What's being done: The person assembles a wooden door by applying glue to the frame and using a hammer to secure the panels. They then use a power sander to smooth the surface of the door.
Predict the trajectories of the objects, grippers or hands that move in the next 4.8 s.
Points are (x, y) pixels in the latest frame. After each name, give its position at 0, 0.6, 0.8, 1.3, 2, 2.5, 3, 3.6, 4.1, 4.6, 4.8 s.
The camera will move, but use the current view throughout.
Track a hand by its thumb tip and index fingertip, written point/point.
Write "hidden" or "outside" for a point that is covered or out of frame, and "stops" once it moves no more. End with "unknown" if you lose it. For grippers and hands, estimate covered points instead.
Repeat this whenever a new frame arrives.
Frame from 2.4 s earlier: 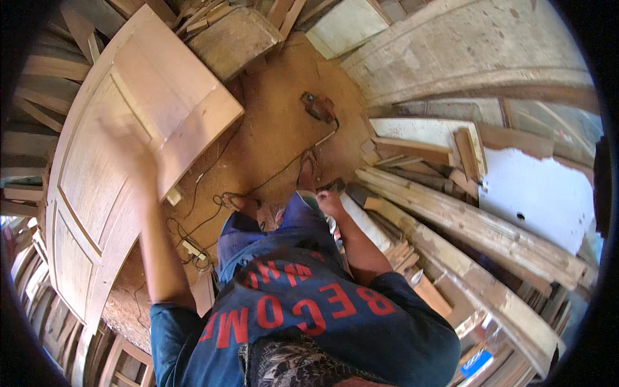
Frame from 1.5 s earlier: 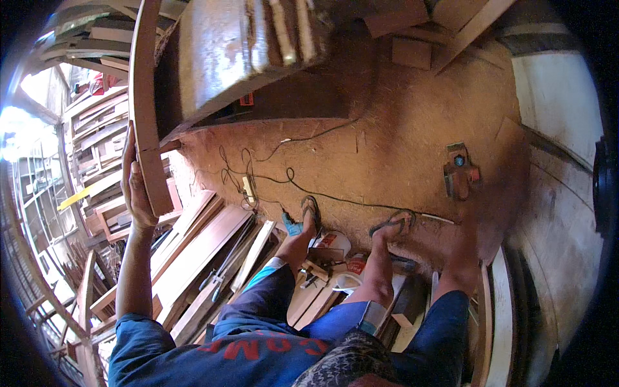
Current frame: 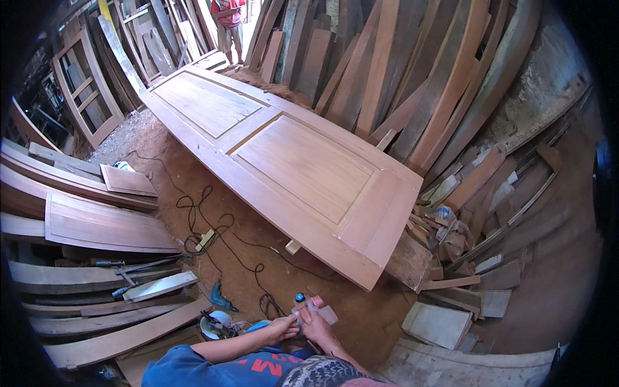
orange electric hand planer: (311, 311) (251, 300) (240, 312) (247, 322) (231, 329) (235, 328) (235, 330) (236, 319) (218, 288) (226, 238) (255, 219)
left hand: (297, 312)/(301, 318) (244, 290)/(244, 292) (233, 300)/(234, 300) (246, 310)/(247, 311) (238, 316)/(240, 319) (243, 316)/(244, 316) (244, 319)/(244, 319) (243, 311)/(243, 310) (204, 282)/(193, 278) (194, 230)/(187, 222) (220, 199)/(214, 194)
right hand: (301, 320)/(307, 302) (317, 299)/(325, 290) (341, 283)/(350, 280) (342, 286)/(349, 289) (346, 296)/(350, 299) (349, 312)/(353, 316) (353, 321)/(355, 324) (351, 317)/(352, 320) (306, 309)/(305, 309) (277, 276)/(277, 273) (284, 243)/(283, 241)

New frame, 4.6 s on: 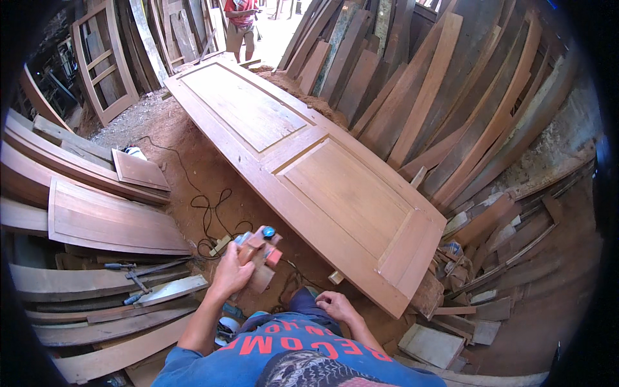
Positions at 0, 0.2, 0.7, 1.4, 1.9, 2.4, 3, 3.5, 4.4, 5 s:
orange electric hand planer: (257, 255) (289, 232) (290, 218) (274, 228) (266, 233) (260, 235) (259, 236) (290, 209) (425, 317) (452, 320)
small lump of wax: hidden hidden (334, 228) (286, 208) (270, 216) (282, 197) (304, 191) (301, 183) stops
left hand: (251, 262)/(240, 252) (281, 232)/(271, 224) (274, 204)/(272, 206) (249, 226)/(260, 223) (245, 236)/(256, 235) (241, 237)/(252, 238) (238, 238)/(249, 240) (284, 221)/(287, 200) (356, 325)/(347, 332) (375, 292)/(381, 274)
right hand: (319, 303)/(318, 300) (330, 274)/(329, 271) (331, 229)/(330, 226) (287, 210)/(288, 208) (273, 215)/(274, 215) (285, 200)/(286, 200) (305, 193)/(307, 196) (320, 229)/(317, 230) (439, 321)/(440, 318) (467, 326)/(466, 327)

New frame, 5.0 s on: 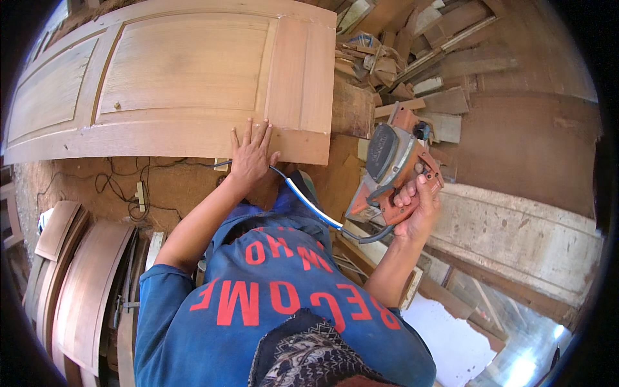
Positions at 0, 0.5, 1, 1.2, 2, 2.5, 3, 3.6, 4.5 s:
orange electric hand planer: (395, 166) (397, 98) (397, 71) (385, 55) (341, 28) (280, 3) (346, 27) (292, 8) (335, 18)
left hand: (275, 152)/(268, 126) (281, 158)/(268, 140) (238, 219)/(233, 215) (234, 189)/(231, 195) (273, 93)/(262, 84) stops
right hand: (423, 176)/(422, 173) (404, 104)/(404, 98) (404, 72)/(404, 70) (393, 60)/(392, 55) (356, 29)/(349, 24) outside (360, 28)/(354, 24) (301, 3)/outside (351, 18)/(344, 15)

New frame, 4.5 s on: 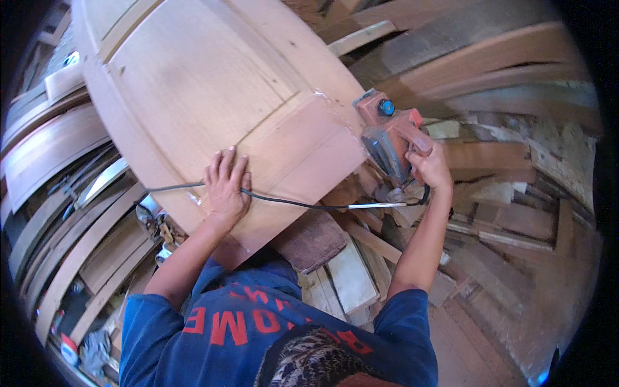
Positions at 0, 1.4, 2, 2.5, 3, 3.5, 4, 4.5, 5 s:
orange electric hand planer: (392, 138) (256, 273) (157, 195) (243, 275) (194, 243) (182, 235) (325, 298) (231, 281) (236, 274)
left hand: (246, 175)/(244, 157) (168, 262)/(171, 252) (160, 242)/(159, 233) (177, 252)/(169, 237) (166, 254)/(159, 242) (170, 249)/(163, 236) (181, 210)/(187, 198) (226, 268)/(248, 262) (243, 264)/(251, 248)
right hand: (408, 155)/(406, 142) (265, 296)/(267, 290) (146, 192)/(149, 178) (256, 295)/(256, 287) (205, 255)/(204, 245) (182, 244)/(179, 222) (313, 308)/(323, 303) (216, 285)/(228, 284) (217, 279)/(231, 276)

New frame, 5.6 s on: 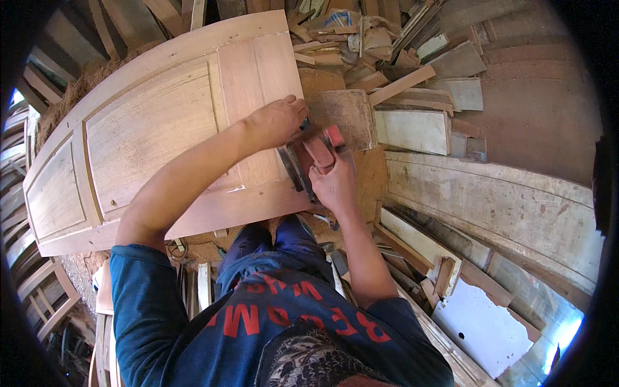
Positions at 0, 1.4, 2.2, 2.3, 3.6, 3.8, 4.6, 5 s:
orange electric hand planer: (313, 155) (279, 36) (312, 208) (311, 205) (267, 46) (267, 31) (299, 217) (287, 173)
left hand: (289, 131)/(302, 111) (205, 130)/(187, 117) stops
right hand: (314, 166)/(320, 156) (268, 18)/(284, 16) (318, 233)/(322, 227) (317, 230)/(322, 222) (270, 31)/(276, 25) (262, 11)/(261, 8) (307, 244)/(313, 236) (294, 194)/(298, 182)

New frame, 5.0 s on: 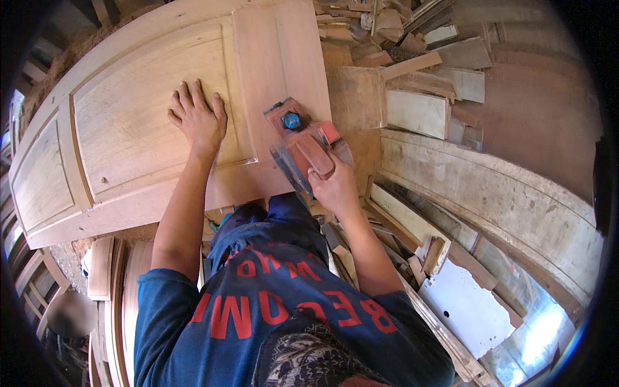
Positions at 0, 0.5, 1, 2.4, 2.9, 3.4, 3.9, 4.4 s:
orange electric hand planer: (305, 147) (291, 82) (278, 30) (295, 189) (281, 122) (264, 53) (260, 8) (274, 129)
left hand: (215, 96)/(196, 81) (215, 98)/(196, 82) (216, 99)/(197, 84) (278, 175)/(294, 155) (235, 94)/(224, 66) (169, 102)/(150, 89) stops
right hand: (312, 169)/(315, 157) (300, 94)/(302, 80) (287, 23)/(291, 16) (297, 210)/(302, 202) (285, 139)/(293, 126) (275, 50)/(278, 41) outside (279, 151)/(287, 132)

